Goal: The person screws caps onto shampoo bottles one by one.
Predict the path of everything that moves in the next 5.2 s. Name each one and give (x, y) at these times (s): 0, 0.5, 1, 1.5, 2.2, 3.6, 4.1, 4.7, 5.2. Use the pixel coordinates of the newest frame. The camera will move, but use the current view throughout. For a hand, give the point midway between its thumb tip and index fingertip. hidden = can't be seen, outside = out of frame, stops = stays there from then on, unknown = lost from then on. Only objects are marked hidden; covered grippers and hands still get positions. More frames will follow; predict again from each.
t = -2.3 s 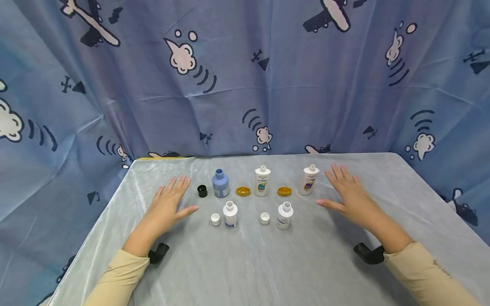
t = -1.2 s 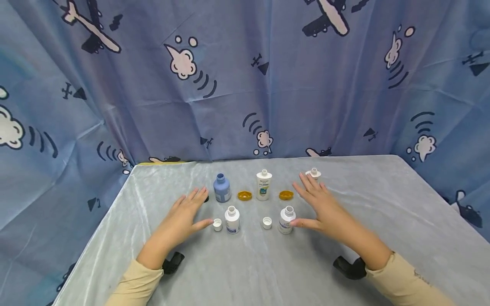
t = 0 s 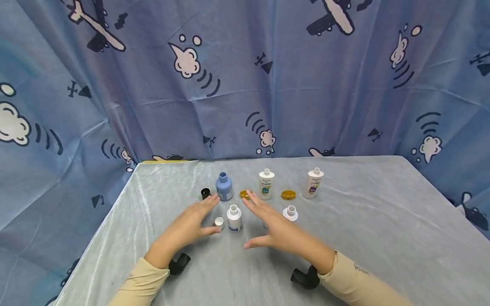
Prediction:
small white bottle with blue label: (234, 219) (234, 219) (234, 219) (234, 218) (234, 219) (244, 206) (249, 197) stops
white screw cap: (219, 223) (219, 223) (219, 223) (219, 222) (218, 223) (221, 194) (223, 191) stops
left hand: (228, 213) (229, 216) (230, 218) (230, 221) (229, 223) (232, 194) (234, 192) stops
right hand: (250, 220) (245, 215) (242, 213) (241, 214) (240, 215) (249, 202) (253, 194) stops

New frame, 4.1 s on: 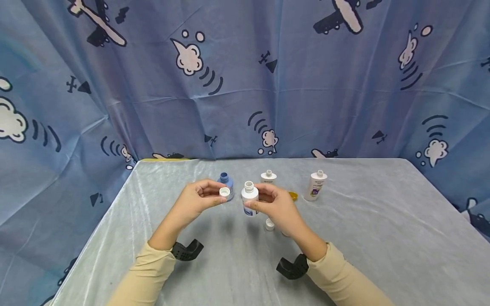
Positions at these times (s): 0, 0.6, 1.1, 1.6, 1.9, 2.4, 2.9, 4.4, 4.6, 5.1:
white screw cap: (224, 192) (226, 192) (224, 190) (225, 191) (227, 193) (231, 195) stops
right hand: (255, 196) (251, 199) (253, 198) (252, 202) stops

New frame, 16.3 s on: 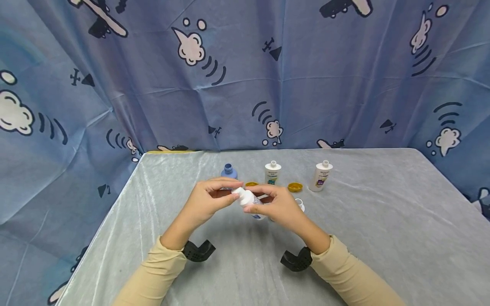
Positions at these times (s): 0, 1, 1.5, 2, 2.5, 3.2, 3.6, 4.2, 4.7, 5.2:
small white bottle with blue label: (252, 201) (253, 200) (253, 200) (253, 205) (248, 206) (243, 208) (239, 209) stops

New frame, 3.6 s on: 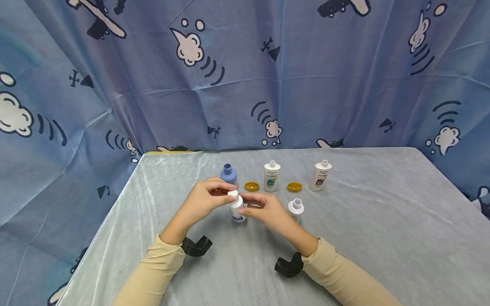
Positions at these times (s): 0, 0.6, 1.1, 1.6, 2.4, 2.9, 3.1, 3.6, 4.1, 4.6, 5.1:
left hand: (245, 193) (244, 195) (245, 196) (245, 197) (264, 192) (287, 203) (287, 205) (287, 210) stops
right hand: (247, 202) (249, 200) (249, 199) (252, 195) (285, 181) (309, 191) (314, 195) (311, 204) (306, 208) (301, 210) (305, 201)

